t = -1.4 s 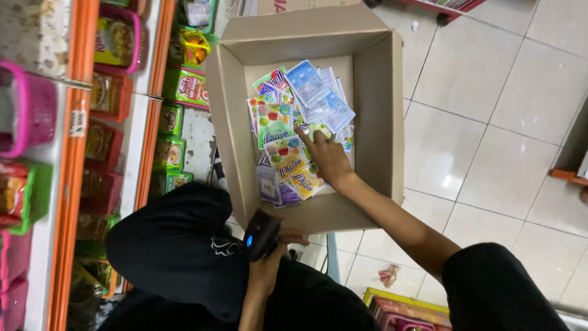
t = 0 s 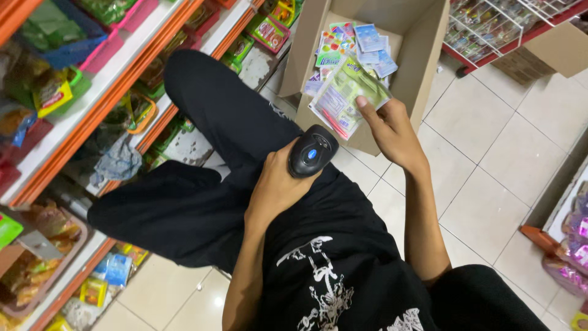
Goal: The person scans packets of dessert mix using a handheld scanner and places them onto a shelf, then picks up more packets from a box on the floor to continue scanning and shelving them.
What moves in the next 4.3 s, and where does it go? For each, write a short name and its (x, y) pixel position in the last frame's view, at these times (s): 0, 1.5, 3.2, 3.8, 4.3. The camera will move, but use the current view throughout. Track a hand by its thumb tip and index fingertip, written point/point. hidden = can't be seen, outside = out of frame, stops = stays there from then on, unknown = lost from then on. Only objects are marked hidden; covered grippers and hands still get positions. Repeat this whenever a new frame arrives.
black handheld barcode scanner: (311, 152) (55, 125) hidden hidden hidden
light green Nutrijell packet: (347, 97) (149, 115) hidden hidden hidden
left hand: (321, 165)/(315, 149) (117, 130)/(100, 124) unknown
right hand: (360, 101)/(357, 111) (168, 106)/(152, 109) unknown

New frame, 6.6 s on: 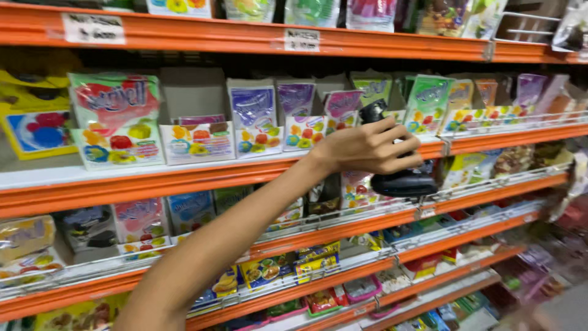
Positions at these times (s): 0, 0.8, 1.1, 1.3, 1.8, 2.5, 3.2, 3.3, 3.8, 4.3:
black handheld barcode scanner: (402, 180) outside outside outside outside outside outside outside outside outside
left hand: (405, 153)/(409, 149) outside outside outside outside outside outside outside outside outside

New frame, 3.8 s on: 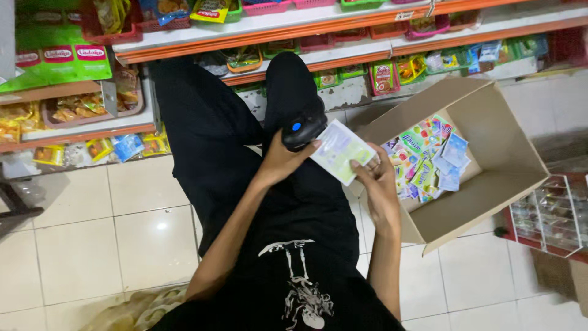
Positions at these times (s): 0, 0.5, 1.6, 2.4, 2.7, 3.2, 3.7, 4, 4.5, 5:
black handheld barcode scanner: (303, 125) (289, 113) (297, 99) outside outside hidden hidden hidden hidden hidden
light green Nutrijell packet: (343, 152) (325, 102) (321, 87) outside outside hidden hidden hidden hidden hidden
left hand: (319, 146)/(314, 139) (287, 117)/(286, 93) (296, 106)/(300, 79) outside unknown
right hand: (357, 163)/(363, 150) (345, 121)/(341, 109) (326, 98)/(333, 74) outside outside unknown

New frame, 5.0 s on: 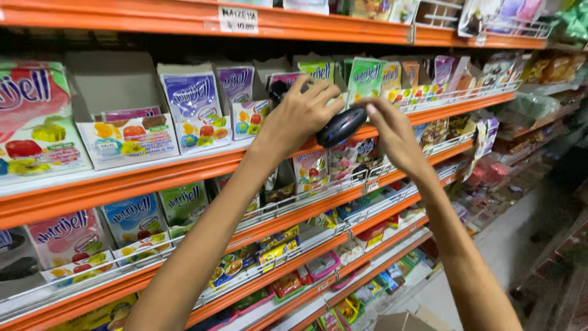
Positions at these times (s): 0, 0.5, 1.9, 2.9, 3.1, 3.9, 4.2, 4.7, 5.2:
black handheld barcode scanner: (341, 127) (351, 146) outside outside outside outside outside outside (385, 225)
light green Nutrijell packet: hidden hidden outside outside outside outside outside outside (411, 225)
left hand: (324, 112)/(340, 101) (340, 137)/(350, 129) outside outside outside outside outside outside (356, 211)/(381, 199)
right hand: (366, 111)/(355, 106) (356, 221)/(356, 195) outside outside outside outside outside outside (411, 244)/(402, 234)

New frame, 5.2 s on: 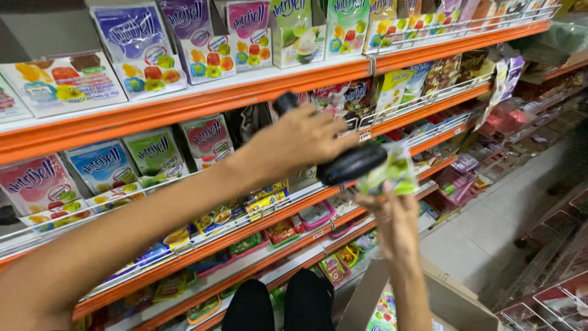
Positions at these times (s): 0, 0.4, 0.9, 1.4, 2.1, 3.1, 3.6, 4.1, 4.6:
black handheld barcode scanner: (351, 164) (326, 60) (323, 54) (319, 52) (319, 52) (301, 107) outside (374, 325) (374, 322)
light green Nutrijell packet: (388, 172) outside outside outside outside (331, 14) hidden hidden hidden
left hand: (326, 150)/(348, 139) (309, 39)/(324, 27) (302, 32)/(316, 22) (297, 31)/(310, 24) (292, 36)/(314, 22) (297, 86)/(314, 75) outside outside/(376, 310) (364, 330)/(373, 313)
right hand: (383, 188)/(377, 180) outside outside outside (322, 11)/outside unknown

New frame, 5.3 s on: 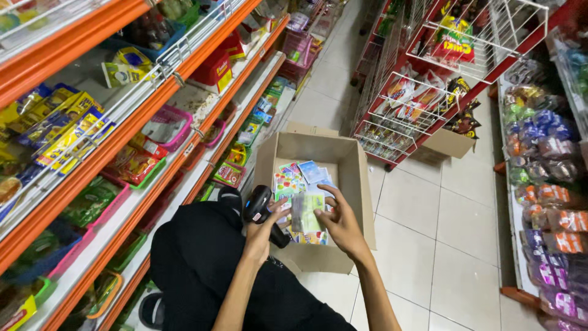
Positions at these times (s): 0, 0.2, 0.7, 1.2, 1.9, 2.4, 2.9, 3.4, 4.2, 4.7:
black handheld barcode scanner: (259, 205) (243, 222) (184, 248) (162, 286) (167, 328) (127, 315) (148, 306) (186, 319) outside hidden
light green Nutrijell packet: (308, 212) (303, 216) (233, 244) (207, 272) (225, 253) (208, 272) (189, 279) (193, 275) (182, 279) (93, 54)
left hand: (278, 212)/(277, 202) (270, 225)/(262, 215) (211, 253)/(197, 246) (164, 297)/(144, 289) outside/(154, 318) (174, 292)/(166, 293) (162, 318)/(127, 291) (175, 319)/(169, 301) (156, 320)/(142, 322) unknown
right hand: (314, 214)/(318, 191) (316, 216)/(315, 190) (250, 250)/(245, 235) (205, 275)/(192, 270) (227, 256)/(230, 250) (218, 275)/(209, 268) (192, 283)/(178, 293) (206, 255)/(184, 266) (200, 263)/(189, 231) (156, 78)/(118, 74)

